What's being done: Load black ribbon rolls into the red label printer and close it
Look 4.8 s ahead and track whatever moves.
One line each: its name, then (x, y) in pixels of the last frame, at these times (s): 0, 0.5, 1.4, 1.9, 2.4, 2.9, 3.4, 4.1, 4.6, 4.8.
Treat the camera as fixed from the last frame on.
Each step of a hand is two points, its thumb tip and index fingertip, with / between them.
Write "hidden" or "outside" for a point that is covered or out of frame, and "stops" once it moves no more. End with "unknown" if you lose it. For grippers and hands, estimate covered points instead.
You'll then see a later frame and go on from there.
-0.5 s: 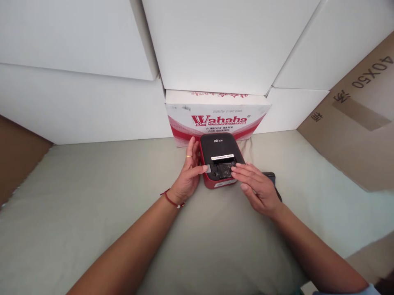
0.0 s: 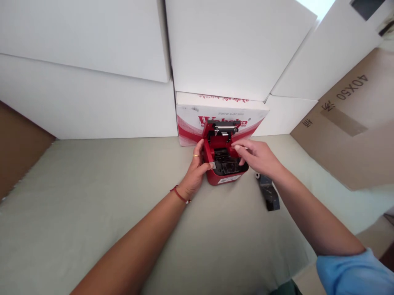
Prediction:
black ribbon roll: (223, 157) (225, 156) (240, 214) stops
black ribbon roll: (264, 179) (264, 179) (264, 179) (271, 179) (223, 149) (224, 155) (223, 154) (226, 152) (227, 159) hidden
left hand: (214, 164)/(204, 139) (214, 165)/(205, 139) (213, 164)/(206, 139) (214, 164)/(207, 140) (211, 160)/(201, 140) (224, 175)/(228, 166) (229, 182)/(236, 173) (223, 179)/(234, 169) (222, 180)/(237, 170) (223, 180)/(236, 166)
right hand: (234, 148)/(228, 152) (224, 154)/(219, 152) (255, 181)/(250, 180) (270, 182)/(266, 177) (226, 150)/(221, 146) (222, 152)/(215, 150) (242, 117)/(234, 120) (243, 123)/(229, 124) (241, 143)/(227, 149) (238, 154)/(226, 154)

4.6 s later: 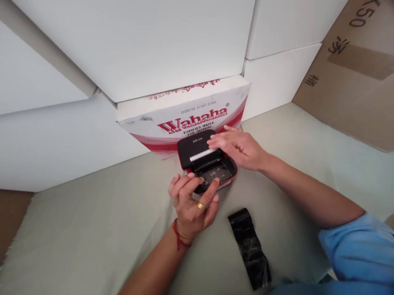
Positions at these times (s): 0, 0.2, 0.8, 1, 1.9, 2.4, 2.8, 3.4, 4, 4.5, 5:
black ribbon roll: (240, 221) (240, 221) (240, 221) (240, 221) (240, 221) (240, 221) (242, 224) (209, 154) (208, 162) (201, 162) (209, 170)
black ribbon roll: (207, 167) hidden hidden hidden (202, 163) (265, 184) (258, 197) stops
left hand: (210, 192)/(221, 180) (210, 192)/(217, 177) (184, 173)/(172, 148) (185, 173)/(172, 148) (194, 178)/(181, 153) (194, 177)/(182, 152) (195, 177)/(182, 152) (193, 175)/(182, 153) (212, 187)/(213, 174) (212, 187)/(213, 177) (211, 187)/(214, 178)
right hand: (216, 144)/(206, 153) (220, 157)/(207, 159) (231, 169)/(219, 177) (225, 173)/(218, 180) (209, 154)/(205, 156) (266, 178)/(266, 180) (247, 216)/(239, 213) (217, 152)/(211, 150) (205, 153)/(203, 153) (209, 105)/(210, 109) (224, 142)/(213, 146)

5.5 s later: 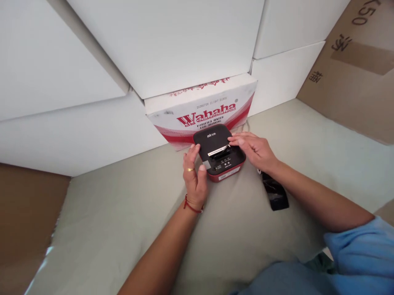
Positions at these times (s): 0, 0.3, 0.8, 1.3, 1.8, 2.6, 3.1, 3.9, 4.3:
red label printer with black lid: (219, 152) (217, 153) (217, 151) (215, 151) (216, 154) (216, 149) (217, 149) (211, 144) (210, 145)
black ribbon roll: hidden hidden hidden (215, 149) (216, 150) (248, 152) (242, 174) stops
black ribbon roll: (271, 182) (271, 182) (271, 182) (271, 182) (271, 182) (271, 182) (260, 171) (210, 149) (211, 149)
left hand: (203, 166)/(201, 149) (201, 161)/(184, 142) (206, 164)/(185, 140) (206, 163)/(192, 143) (206, 163)/(194, 142) (205, 164)/(194, 142) (205, 163)/(195, 143) (220, 174)/(222, 162) (227, 173)/(229, 163)
right hand: (238, 140)/(227, 145) (239, 159)/(226, 162) (243, 171)/(231, 162) (232, 153)/(231, 162) (219, 145)/(215, 146) (250, 152)/(245, 150) (267, 173)/(264, 171) (223, 143)/(220, 141) (219, 141)/(218, 141)

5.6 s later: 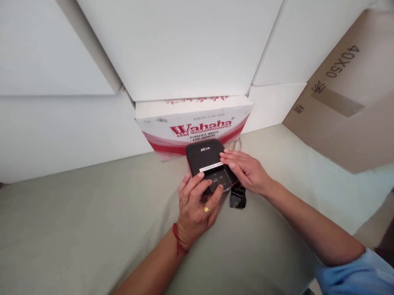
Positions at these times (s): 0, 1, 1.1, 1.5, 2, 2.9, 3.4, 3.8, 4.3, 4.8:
black ribbon roll: (238, 193) (238, 193) (238, 193) (238, 193) (238, 193) (241, 180) (214, 162) (208, 158) (208, 167) (205, 167)
black ribbon roll: hidden (206, 170) (206, 170) (208, 165) (209, 162) (259, 207) stops
left hand: (212, 196)/(222, 190) (197, 179)/(179, 154) (198, 180)/(182, 155) (199, 180)/(187, 158) stops
right hand: (228, 166)/(216, 163) (233, 196)/(218, 188) (232, 194)/(217, 191) (213, 157)/(202, 159) (216, 164)/(210, 157) (244, 180)/(240, 178) (218, 163)/(210, 161) (208, 155)/(208, 156) (210, 164)/(202, 163) (229, 203)/(214, 189)

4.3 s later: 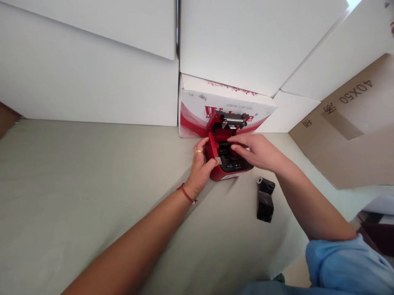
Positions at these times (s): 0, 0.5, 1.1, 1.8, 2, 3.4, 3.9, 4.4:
black ribbon roll: (228, 150) (230, 149) (232, 147) hidden hidden (230, 150) (228, 148) (263, 146)
left hand: (216, 160)/(209, 139) (229, 173)/(237, 158) (230, 175)/(248, 166) (228, 174)/(243, 168) (229, 173)/(240, 164) (217, 158)/(207, 136) unknown
right hand: (232, 147)/(223, 145) (241, 184)/(230, 169) (254, 109)/(237, 109) (246, 153)/(232, 148) (248, 153)/(234, 148) (250, 154)/(239, 161) (230, 147)/(223, 143) (265, 150)/(259, 146)

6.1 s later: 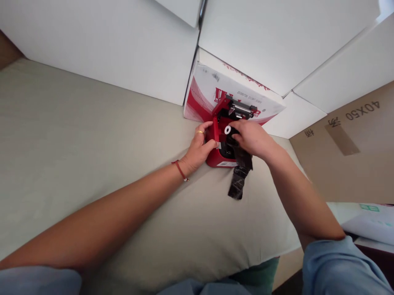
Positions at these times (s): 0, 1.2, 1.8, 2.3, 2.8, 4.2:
right hand: (236, 135)/(227, 131) (235, 170)/(230, 151) (269, 122)/(253, 118) (269, 118)/(246, 119) (253, 144)/(237, 142) (256, 154)/(240, 155)

